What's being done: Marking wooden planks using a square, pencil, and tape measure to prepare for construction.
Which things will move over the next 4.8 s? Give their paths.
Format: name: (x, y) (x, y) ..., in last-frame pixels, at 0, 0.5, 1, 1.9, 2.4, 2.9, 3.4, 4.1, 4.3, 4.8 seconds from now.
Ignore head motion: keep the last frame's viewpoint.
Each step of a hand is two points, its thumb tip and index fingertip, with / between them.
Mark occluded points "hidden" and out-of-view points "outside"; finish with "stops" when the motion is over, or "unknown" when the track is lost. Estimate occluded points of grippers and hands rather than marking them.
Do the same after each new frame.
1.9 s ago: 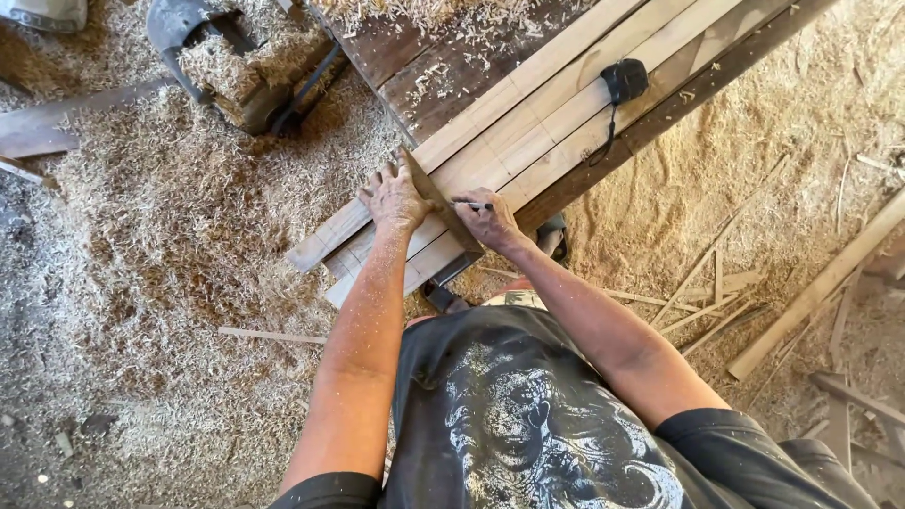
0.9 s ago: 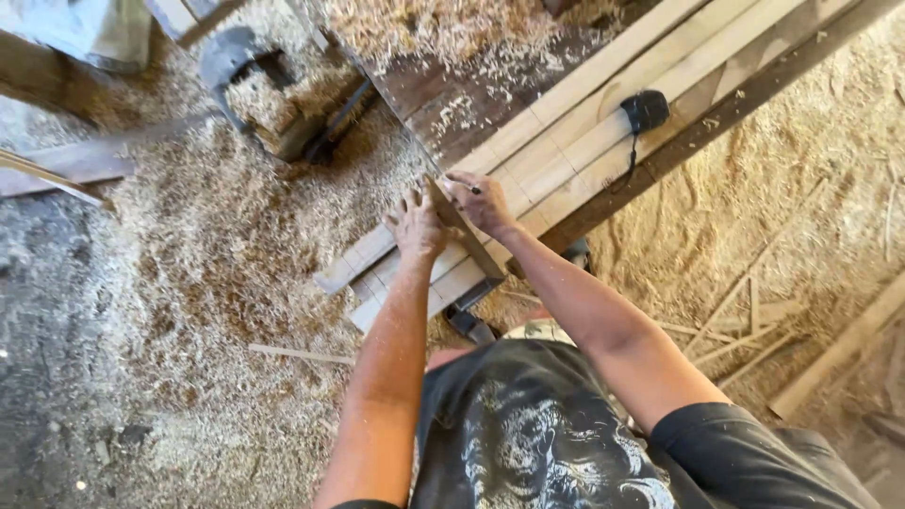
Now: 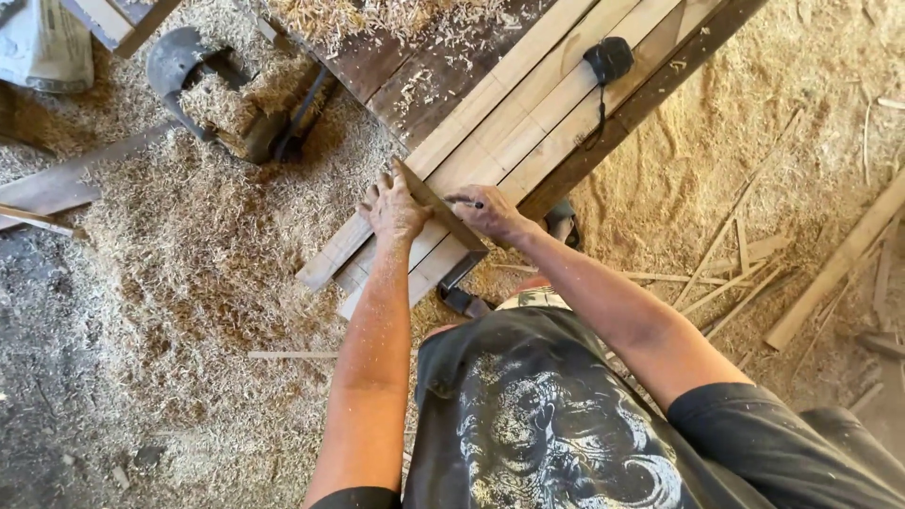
metal try square: (444, 211) (438, 209) (438, 206) (395, 234) stops
marking pencil: (467, 201) (486, 226) (488, 252) (520, 243) (541, 242) (517, 202) (472, 190) (497, 193) (496, 193) (470, 190)
left hand: (438, 216)/(390, 159) (437, 216)/(385, 159) (433, 215)/(380, 159) (398, 247)/(389, 228) (399, 245)/(393, 227) (396, 247)/(397, 227) (394, 247)/(394, 227) (394, 249)/(391, 231) stops
right hand: (454, 205)/(445, 196) (477, 231)/(467, 221) (473, 244)/(484, 267) (507, 239)/(504, 249) (540, 215)/(523, 241) (499, 201)/(498, 206) (459, 193)/(453, 184) (479, 190)/(472, 182) (477, 191)/(471, 182) (460, 194)/(451, 185)

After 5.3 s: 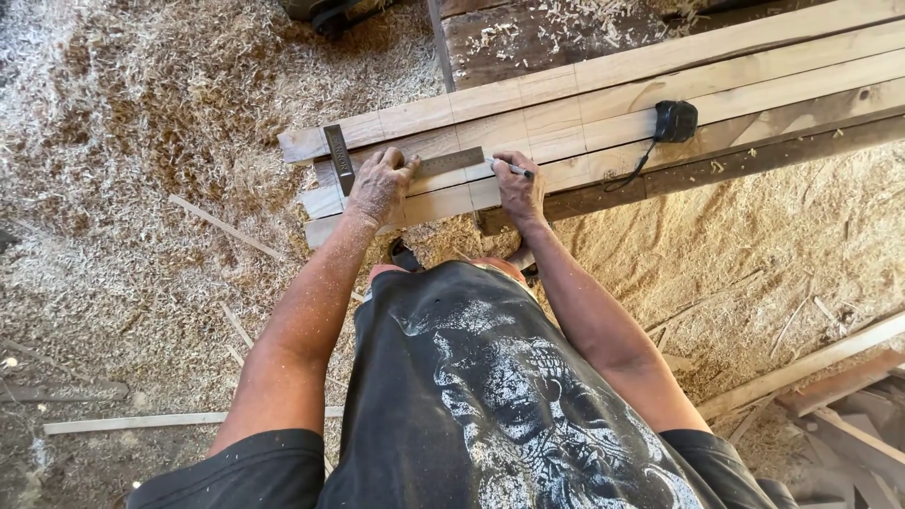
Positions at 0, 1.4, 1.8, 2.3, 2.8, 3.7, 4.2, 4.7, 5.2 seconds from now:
metal try square: (417, 170) (413, 157) (419, 174) (454, 153) stops
marking pencil: (512, 167) (504, 173) (464, 227) (490, 220) (486, 222) (473, 106) (474, 122) (481, 140) (484, 158)
left hand: (406, 175)/(418, 158) (405, 170)/(417, 154) (425, 172)/(415, 174) (441, 246)/(453, 176) (442, 242)/(454, 173) (435, 246)/(463, 179) stops
right hand: (500, 160)/(495, 152) (488, 168)/(478, 174) (442, 230)/(437, 228) (466, 203)/(464, 214) (467, 205)/(464, 215) (457, 97)/(454, 92) (463, 115)/(456, 108) (469, 133)/(463, 129) (471, 153)/(467, 148)

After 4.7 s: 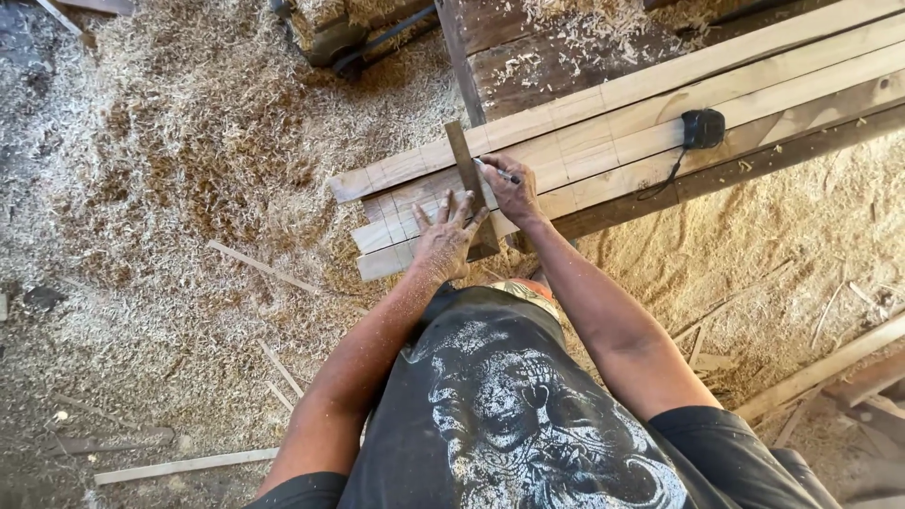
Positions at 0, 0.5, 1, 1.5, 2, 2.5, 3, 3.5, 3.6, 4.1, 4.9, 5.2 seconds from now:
metal try square: (471, 185) (470, 184) (472, 186) (472, 186) (474, 190) (492, 177) stops
marking pencil: (498, 171) (502, 188) (512, 213) (518, 236) (508, 273) (526, 265) (526, 263) (530, 256) (526, 238) (505, 138) (512, 167) (519, 187)
left hand: (461, 278)/(485, 212) (465, 280)/(482, 209) (457, 274)/(475, 203) (459, 275)/(478, 203) (465, 270)/(480, 205) (487, 256)/(494, 205) stops
right hand: (486, 166)/(479, 163) (489, 185)/(485, 180) (500, 215)/(493, 207) (502, 233)/(500, 227) (492, 242)/(486, 254) (510, 231)/(509, 235) (512, 233)/(507, 237) (517, 228)/(515, 244) (526, 218)/(530, 254) (497, 133)/(494, 121) (505, 164)/(501, 155) (512, 183)/(510, 173)

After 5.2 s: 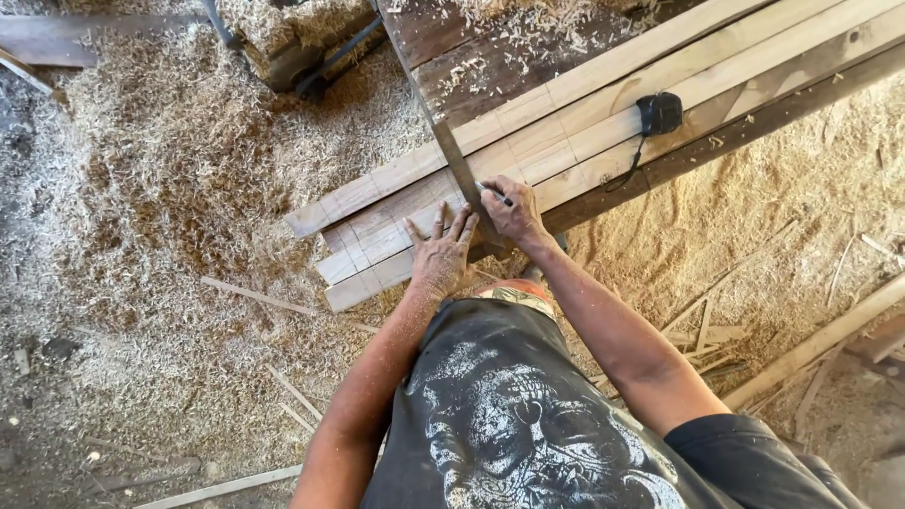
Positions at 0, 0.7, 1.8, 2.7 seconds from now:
metal try square: (470, 187) (468, 187) (474, 189) (343, 244)
marking pencil: (495, 194) (523, 241) (495, 179) (581, 234)
left hand: (473, 270)/(474, 214) (471, 269)/(473, 214) (475, 271)/(476, 213) (382, 297)/(379, 292)
right hand: (487, 192)/(484, 181) (514, 238)/(511, 235) (491, 183)/(483, 172) (561, 222)/(562, 233)

